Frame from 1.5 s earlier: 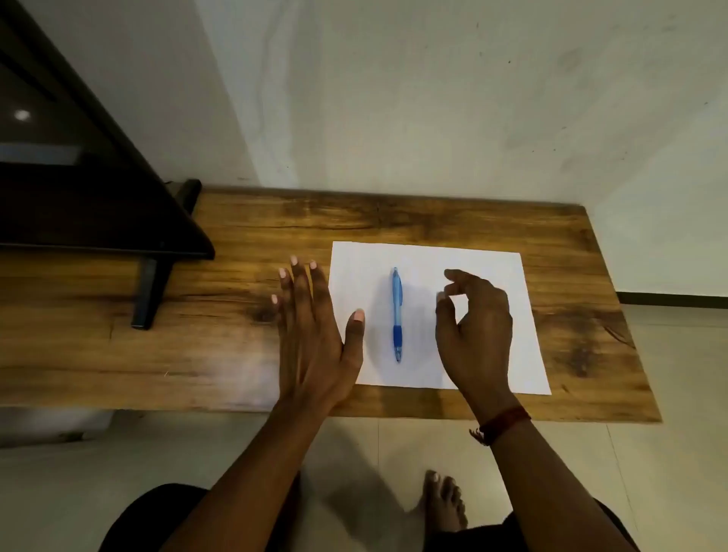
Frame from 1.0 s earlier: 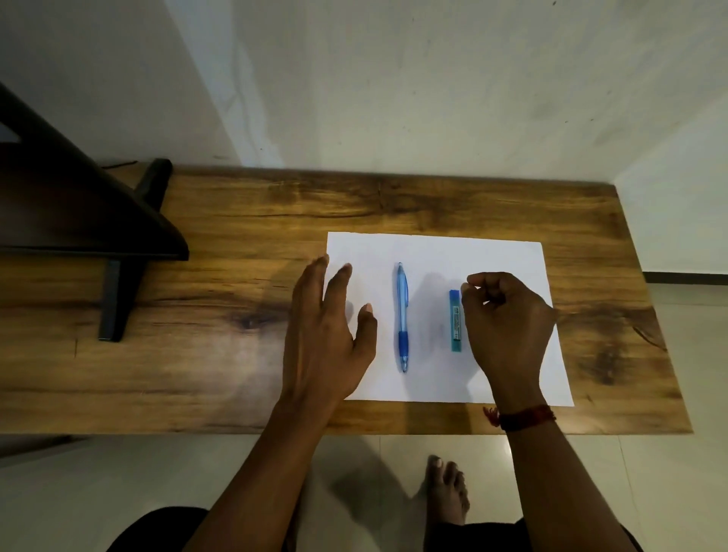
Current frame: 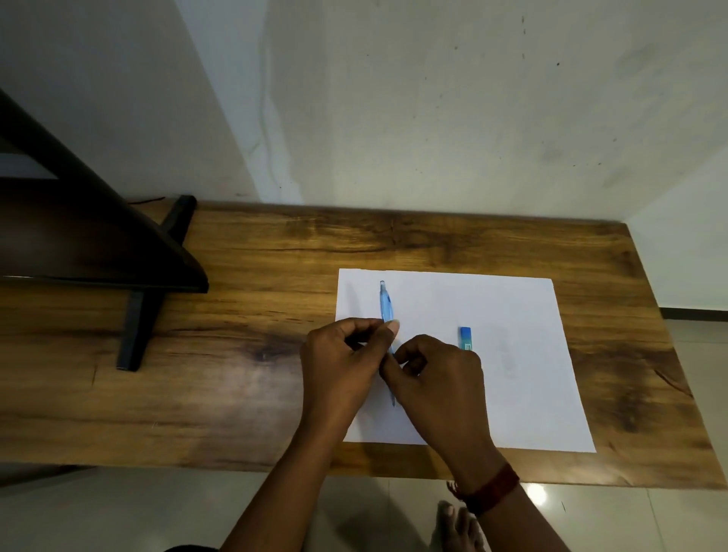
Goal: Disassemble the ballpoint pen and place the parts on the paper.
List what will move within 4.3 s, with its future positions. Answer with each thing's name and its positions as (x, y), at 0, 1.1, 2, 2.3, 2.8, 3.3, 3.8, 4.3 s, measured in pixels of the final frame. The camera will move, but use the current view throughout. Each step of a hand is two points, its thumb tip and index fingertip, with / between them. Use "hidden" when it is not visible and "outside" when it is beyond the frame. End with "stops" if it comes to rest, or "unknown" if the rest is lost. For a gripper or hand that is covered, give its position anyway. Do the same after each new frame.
blue mechanical pencil: (390, 339) (337, 362) (327, 360) (336, 364) (338, 368) (329, 360) (337, 364) (395, 363)
translucent blue pencil end cap: (382, 285) hidden hidden hidden hidden (380, 327) stops
tiny grey pencil eraser: hidden (359, 305) (349, 306) (367, 311) (380, 322) hidden hidden hidden
left hand: (394, 322)/(388, 317) (348, 338)/(349, 340) (341, 338)/(339, 339) (351, 343)/(351, 344) (356, 350)/(356, 350) (344, 334)/(342, 335) (349, 339)/(347, 339) (403, 335)/(396, 334)
right hand: (380, 348)/(391, 356) (384, 299)/(390, 315) (375, 307)/(387, 320) (375, 304)/(373, 305) (389, 304)/(383, 312) (376, 344)/(379, 344) (373, 343)/(378, 340) (386, 377)/(397, 387)

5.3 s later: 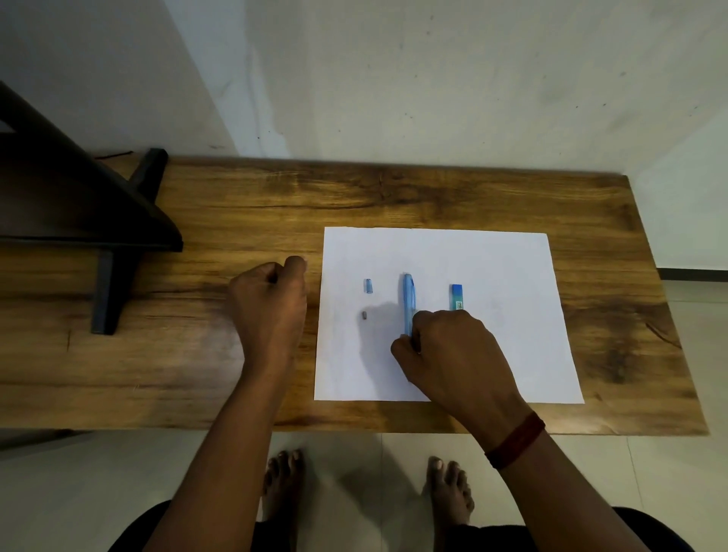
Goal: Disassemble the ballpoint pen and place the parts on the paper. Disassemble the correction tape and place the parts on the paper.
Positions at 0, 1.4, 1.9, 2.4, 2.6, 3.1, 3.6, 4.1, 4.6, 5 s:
teal pencil lead case: (457, 303) (432, 280) (423, 288) (409, 280) (401, 294) (408, 284) (379, 271) (362, 256) (340, 250) (389, 252)
blue square lead case cap: (456, 289) (428, 267) (426, 278) (453, 287) (462, 290) (483, 297) stops
left hand: (299, 261)/(302, 292) (429, 275)/(422, 268) (417, 285)/(419, 277) (405, 276)/(405, 270) (405, 272)/(402, 265) (405, 292)/(409, 263) (376, 266)/(352, 235) (352, 252)/(336, 221) (334, 241)/(302, 205) (378, 253)/(366, 247)
right hand: (395, 328)/(416, 342) (424, 294)/(437, 297) (433, 266)/(423, 267) (484, 271)/(485, 270) (485, 295)/(485, 290) (469, 265)/(464, 251) (410, 277)/(402, 272) (380, 277)/(364, 265) (374, 295)/(369, 277) (445, 280)/(435, 263)

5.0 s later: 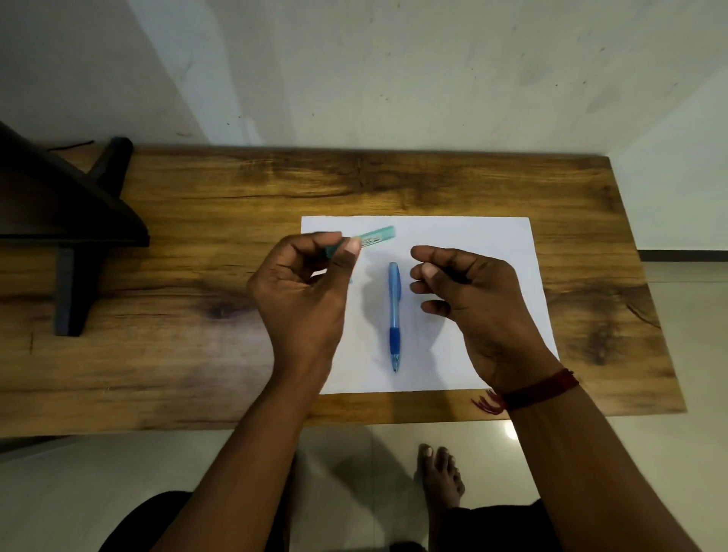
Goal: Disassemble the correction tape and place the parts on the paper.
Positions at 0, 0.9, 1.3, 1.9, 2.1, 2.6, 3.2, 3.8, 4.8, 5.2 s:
teal pencil lead case: (362, 240) (410, 248) (299, 232) (317, 237) (343, 239) (339, 243) (404, 270) (421, 286) (397, 274) (440, 284)
blue square lead case cap: (464, 284) (464, 284) (464, 284) (464, 284) (464, 284) (464, 284) (465, 284) hidden (414, 263) (455, 255)
left hand: (352, 241)/(339, 236) (375, 253)/(365, 236) (306, 237)/(295, 222) (329, 242)/(323, 227) (340, 247)/(333, 231) (335, 248)/(326, 232) (384, 272)/(381, 257) (392, 283)/(395, 268) (386, 278)/(388, 262) (432, 302)/(415, 260)
right hand: (424, 268)/(414, 250) (458, 270)/(463, 247) (404, 304)/(432, 257) (476, 267)/(479, 254) (437, 284)/(445, 263) (406, 289)/(422, 266) (463, 285)/(469, 270) (434, 266)/(434, 259) (420, 271)/(418, 255) (453, 263)/(454, 249)

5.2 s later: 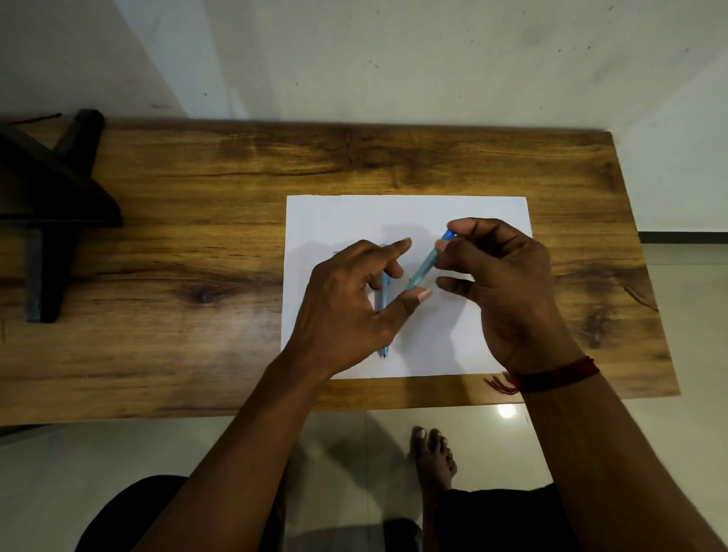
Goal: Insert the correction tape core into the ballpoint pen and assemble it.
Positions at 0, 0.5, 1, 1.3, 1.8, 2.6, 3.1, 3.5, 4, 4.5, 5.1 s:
blue mechanical pencil: (383, 298) (383, 298) (383, 298) (383, 298) (384, 302) (389, 295) (367, 273) (367, 278) (368, 281) (367, 281) (356, 271)
teal pencil lead case: (427, 264) (458, 303) (448, 294) stops
blue square lead case cap: (448, 236) (448, 271) hidden hidden hidden (448, 271) stops
thin black pencil lead: (417, 289) (417, 289) (417, 289) (414, 288) (420, 288) hidden hidden (418, 232) hidden hidden hidden
left hand: (424, 285)/(407, 241) (328, 239)/(327, 239) (393, 272)/(375, 279) (389, 273)/(375, 278) (392, 275)/(377, 279) (404, 286)/(387, 289) (379, 274)/(364, 270) (378, 281)/(361, 276) (380, 285)/(363, 281) (379, 283)/(361, 279) (369, 266)/(350, 261)
right hand: (446, 244)/(447, 229) (463, 260)/(454, 246) (423, 302)/(409, 273) (420, 305)/(409, 277) (421, 301)/(421, 282) (451, 222)/(449, 224) (450, 217)/(447, 216) (438, 221)/(436, 208) (433, 221)/(429, 206) (420, 231)/(416, 213) (377, 235)/(377, 195)

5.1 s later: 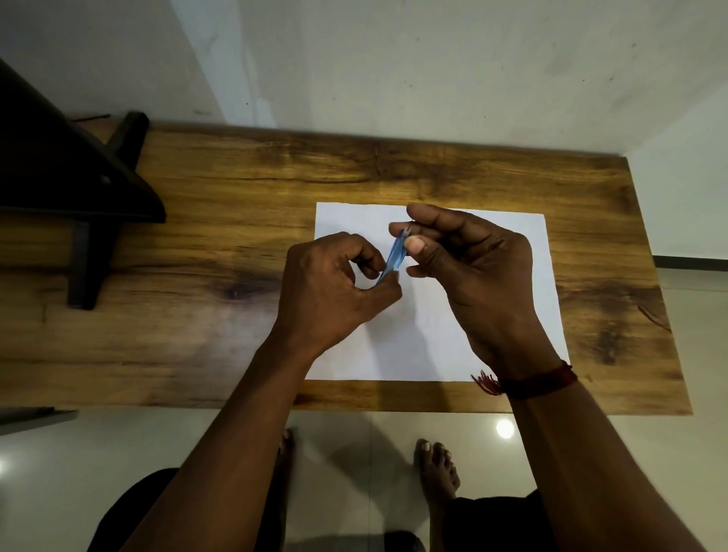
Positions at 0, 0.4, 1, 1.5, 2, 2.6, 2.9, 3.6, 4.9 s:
blue mechanical pencil: (383, 275) (362, 267) (308, 245) (307, 239) (315, 240) (306, 239) (320, 258) (329, 262) (333, 265)
tiny grey pencil eraser: hidden hidden (359, 294) (359, 294) (359, 294) (355, 295) (362, 278) (380, 236) (383, 240)
left hand: (397, 270)/(377, 265) (376, 264)/(356, 259) (313, 243)/(299, 240) (311, 239)/(306, 234) (320, 239)/(314, 233) (313, 240)/(307, 232) (327, 258)/(322, 248) (334, 262)/(328, 250) (341, 265)/(335, 252)
right hand: (409, 241)/(411, 204) (374, 236)/(378, 187) (371, 241)/(374, 228) (357, 284)/(371, 292) (385, 273)/(385, 273) (356, 290)/(354, 284) (387, 237)/(382, 235) (391, 238)/(382, 227) (393, 244)/(384, 234)

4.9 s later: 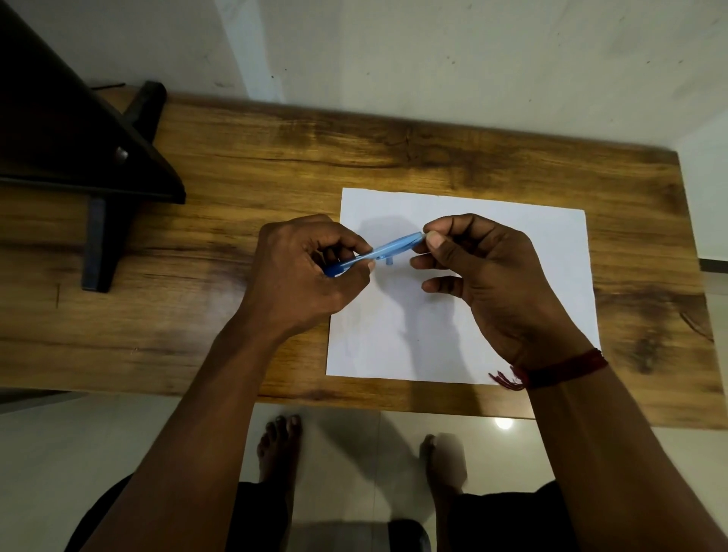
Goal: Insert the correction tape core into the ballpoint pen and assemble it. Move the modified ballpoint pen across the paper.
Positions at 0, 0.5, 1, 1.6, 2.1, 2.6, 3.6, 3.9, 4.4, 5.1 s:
blue mechanical pencil: (366, 257) (351, 245) (350, 318) (351, 292) (386, 255) (423, 251) (428, 264) (438, 259) (522, 275) (600, 301)
translucent blue pencil end cap: (389, 259) (389, 259) (384, 256) (394, 243) (440, 239) (499, 235) (519, 249) (526, 253) (662, 280) hidden
tiny grey pencil eraser: (424, 233) (407, 212) (371, 263) (387, 249) (442, 241) (480, 236) hidden hidden hidden hidden
left hand: (375, 258)/(368, 244) (355, 246)/(354, 235) (359, 264)/(357, 255) (372, 287)/(357, 284) (396, 256)/(398, 245) (429, 252)/(427, 243) (441, 262)/(438, 251) (448, 262)/(440, 240) (389, 315)/(354, 249) (382, 371)/(354, 277)
right hand: (432, 238)/(423, 227) (434, 218)/(430, 206) (382, 249)/(399, 240) (398, 243)/(404, 252) (455, 233)/(445, 219) (501, 239)/(488, 230) (489, 265)/(481, 257) (493, 247)/(477, 233) (587, 261)/(562, 237) (720, 268)/(695, 296)

